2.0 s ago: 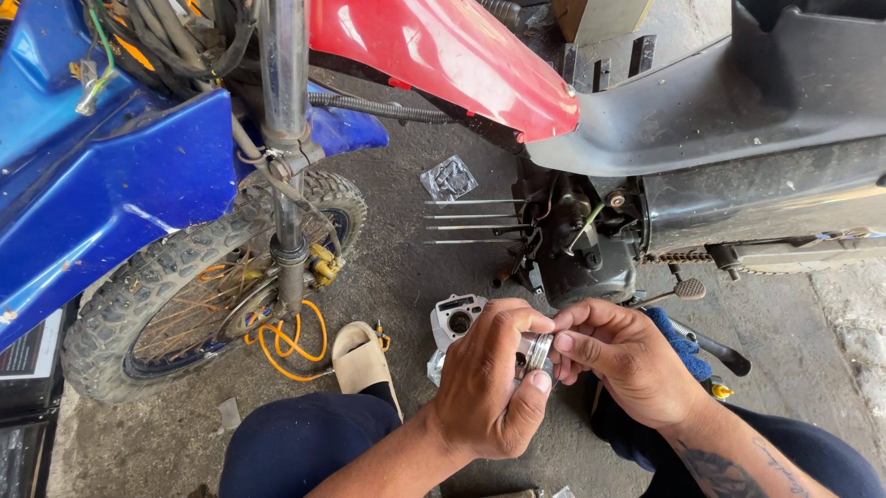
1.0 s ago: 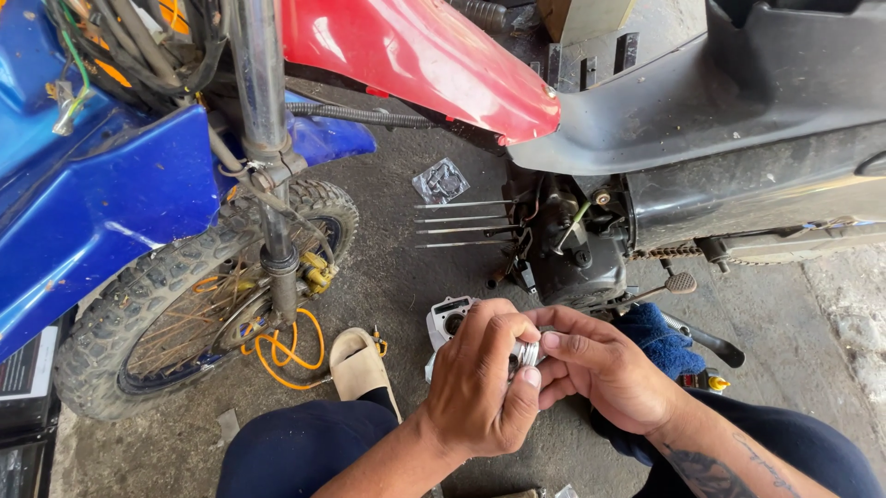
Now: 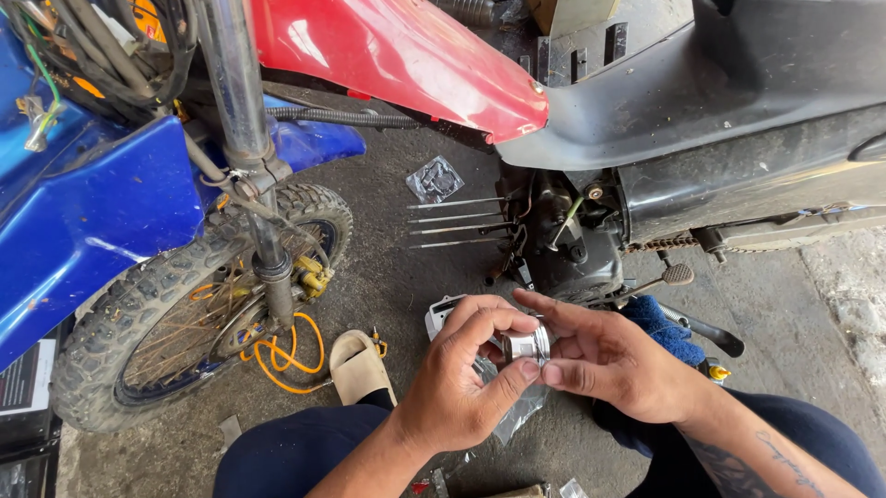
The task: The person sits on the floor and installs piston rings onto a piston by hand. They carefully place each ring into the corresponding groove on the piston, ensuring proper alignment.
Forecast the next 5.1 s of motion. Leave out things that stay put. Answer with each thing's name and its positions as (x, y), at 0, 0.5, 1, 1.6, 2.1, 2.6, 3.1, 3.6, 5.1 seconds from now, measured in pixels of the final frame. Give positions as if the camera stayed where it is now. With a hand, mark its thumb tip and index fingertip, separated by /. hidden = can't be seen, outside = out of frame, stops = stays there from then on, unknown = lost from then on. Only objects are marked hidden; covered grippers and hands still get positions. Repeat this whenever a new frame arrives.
silver piston: (525, 346) (517, 337) (519, 346) (510, 350) (507, 352) (503, 357) (507, 363) (506, 371) (502, 378)
dark piston ring: (543, 343) (536, 338) (536, 343) (533, 347) (533, 348) (529, 351) (530, 362) (529, 371) (525, 378)
left hand: (530, 367)/(534, 331) (522, 363)/(514, 300) (515, 358)/(517, 319) (498, 340)/(514, 320) (502, 347)/(513, 321) (499, 350)/(507, 328) (514, 384)/(512, 348) (514, 400)/(508, 362) (511, 401)/(520, 357)
right hand: (547, 376)/(513, 298) (547, 382)/(524, 310) (542, 385)/(525, 319) (536, 389)/(520, 320) (531, 391)/(517, 324) (534, 405)/(522, 342) (546, 349)/(538, 348) (539, 350)/(538, 342) (535, 345)/(532, 348)

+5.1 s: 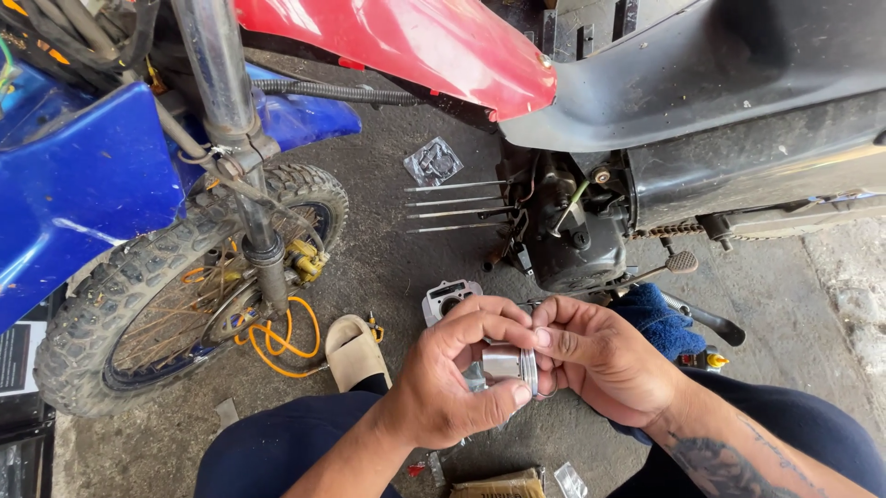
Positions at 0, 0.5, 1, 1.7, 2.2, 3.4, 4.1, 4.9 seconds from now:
silver piston: (508, 369) (510, 362) (510, 367) (511, 347) (502, 350) (460, 364) (502, 355) (505, 369)
dark piston ring: (532, 369) (532, 360) (532, 363) (529, 336) (526, 340) (527, 365) hidden hidden
left hand: (518, 395)/(528, 349) (520, 393)/(521, 338) (524, 401)/(535, 353) (510, 391)/(514, 298) (502, 375)/(504, 330) (452, 387)/(449, 347) (511, 397)/(503, 282) (510, 406)/(517, 341)
right hand: (542, 335)/(539, 337) (541, 323)/(511, 355) (543, 330)/(523, 344) (548, 337)/(537, 325) (537, 360)/(538, 355) (524, 389)/(529, 365) (509, 405)/(513, 329) (520, 406)/(518, 344)

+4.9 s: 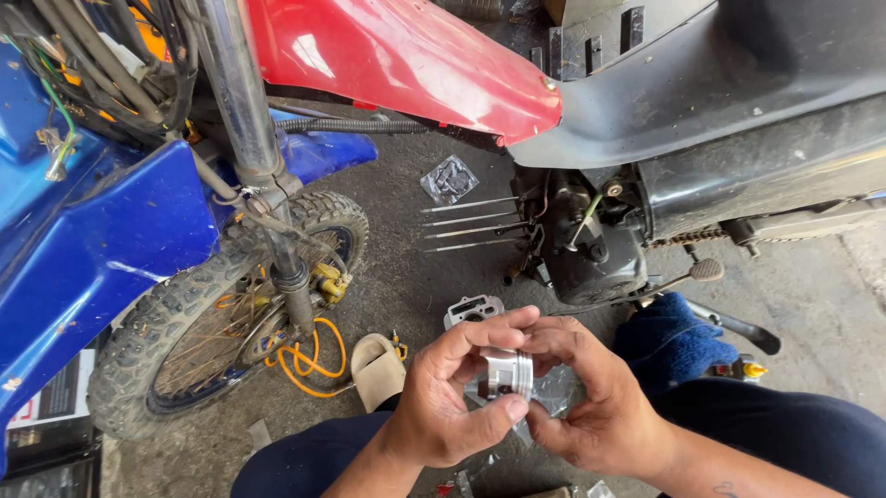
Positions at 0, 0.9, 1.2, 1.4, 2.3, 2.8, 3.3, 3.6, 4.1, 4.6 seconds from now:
silver piston: (507, 375) (508, 376) (523, 371) (533, 369) (432, 320) (430, 338) (448, 363) (483, 383) (477, 365) (475, 366)
dark piston ring: hidden (531, 382) (551, 374) (565, 373) hidden hidden hidden hidden hidden hidden
left hand: (512, 411)/(517, 347) (514, 410)/(524, 350) (545, 398)/(542, 342) (550, 391)/(548, 339) (437, 318)/(434, 289) (411, 311)/(432, 306) (461, 330)/(471, 353) (502, 367)/(508, 373) (500, 352)/(501, 358) (499, 353)/(498, 359)
right hand: (526, 411)/(520, 350) (534, 416)/(530, 353) (541, 412)/(545, 350) (552, 410)/(558, 351) (544, 379)/(545, 373) (547, 316)/(550, 322) (552, 337)/(550, 335) (548, 338)/(546, 339) (556, 319)/(555, 327) (568, 310)/(559, 318)

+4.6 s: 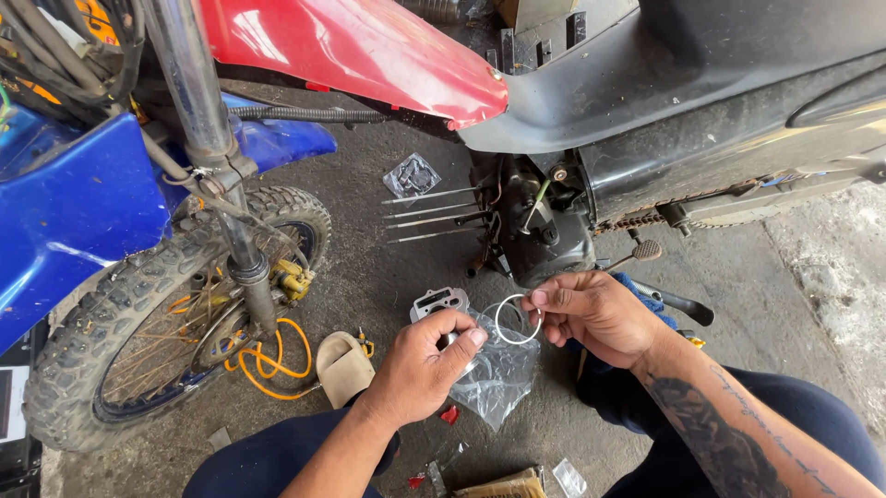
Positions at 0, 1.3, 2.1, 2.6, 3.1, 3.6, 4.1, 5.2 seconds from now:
silver piston: (455, 353) (453, 346) (451, 351) (453, 349) (455, 356) (454, 360) (458, 378) (457, 361)
shiny silver piston ring: (518, 318) (593, 328) (594, 340) (592, 341) (555, 304) (519, 311) (532, 343) (508, 355)
left hand: (478, 338)/(477, 346) (473, 332)/(473, 339) (473, 338)/(473, 343) (473, 338)/(475, 344) (474, 344)/(482, 349) (473, 345)/(482, 356) (468, 345)/(481, 355) (484, 362)/(482, 369)
right hand: (541, 297)/(533, 306) (575, 318)/(555, 319) (577, 334)/(560, 330) (572, 334)/(556, 332) (547, 297)/(529, 288) (532, 336)/(508, 297) (533, 338)/(537, 335) (508, 346)/(511, 337)

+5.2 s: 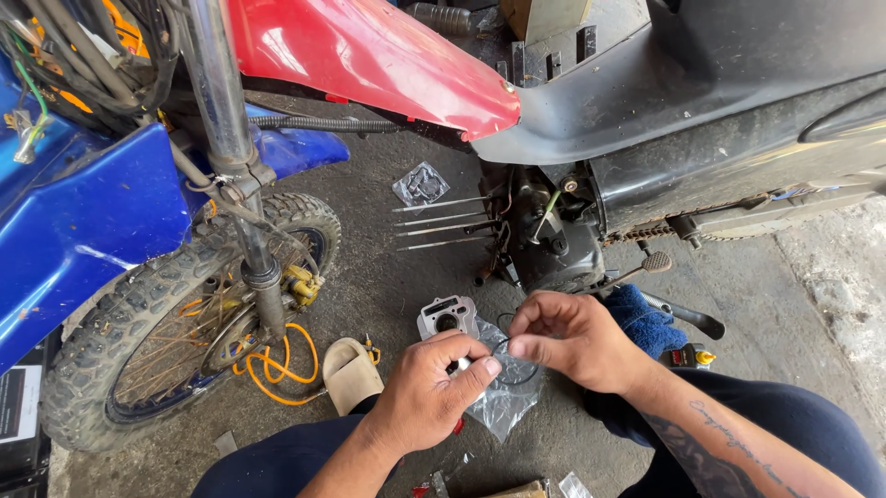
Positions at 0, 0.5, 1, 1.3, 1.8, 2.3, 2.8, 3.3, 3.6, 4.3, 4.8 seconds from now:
silver piston: (462, 367) (460, 363) (453, 361) stops
shiny silver piston ring: (514, 361) (508, 356) (506, 349) (537, 305) (535, 302) (537, 296) (544, 310) (538, 307) (537, 317) (533, 324) (523, 335)
left hand: (490, 368)/(487, 375) (489, 364)/(484, 372) (484, 359)/(482, 366) (479, 355)/(478, 360) (473, 346)/(478, 354) (473, 350)/(477, 354) (472, 348)/(473, 353) (472, 347)/(473, 352) (473, 348)/(474, 353) (473, 347)/(474, 350) (474, 343)/(480, 354)
right hand: (514, 352)/(517, 343) (508, 329)/(503, 344) (516, 322)/(515, 337) (549, 286)/(552, 308) (568, 305)/(536, 299) (561, 304)/(556, 299) (569, 294)/(560, 275) (565, 300)/(548, 285) (551, 315)/(539, 310) (550, 310)/(540, 305) (523, 331)/(514, 340)

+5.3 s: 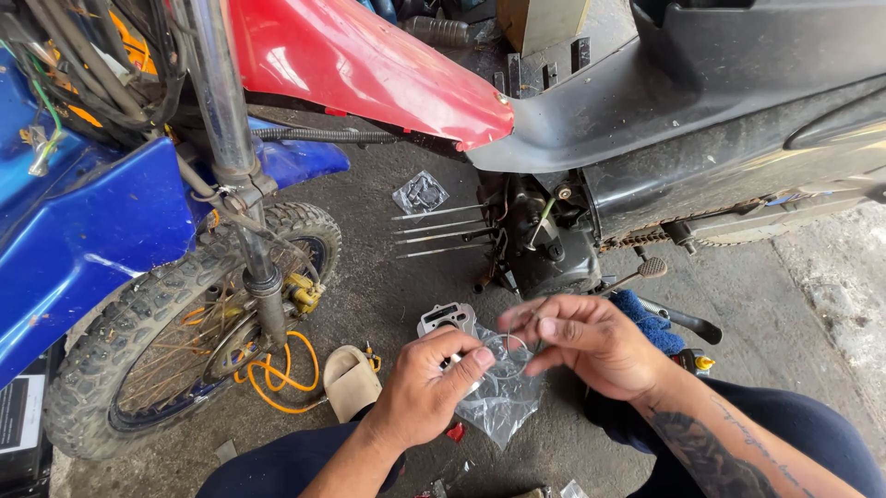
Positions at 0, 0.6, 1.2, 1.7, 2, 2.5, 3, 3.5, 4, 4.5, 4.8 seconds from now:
silver piston: (455, 368) (473, 401) (463, 374) (477, 349) (480, 359) (482, 363) (483, 357) (478, 358) (481, 356) (477, 341) (472, 339)
shiny silver piston ring: (511, 351) (507, 345) (502, 363) (494, 359) (494, 362) (503, 366) (502, 362) (496, 368) (498, 361) (503, 346) (492, 339)
left hand: (487, 357)/(487, 367) (486, 359)/(496, 386) (455, 337)/(487, 351) (471, 338)/(479, 313) (469, 335)/(485, 314) (465, 334)/(499, 337) (488, 383)/(501, 341) (473, 381)/(496, 335) (481, 389)/(490, 331) (484, 363)/(490, 320) (484, 363)/(485, 312)
right hand: (543, 322)/(535, 335) (520, 363)/(500, 334) (522, 356)/(526, 364) (517, 345)/(511, 355) (515, 351)/(513, 358) (514, 352)/(508, 345) (514, 354)/(512, 351) (512, 351)/(509, 354) (513, 348)/(502, 342) (513, 336)/(503, 323) (498, 395)/(497, 305)

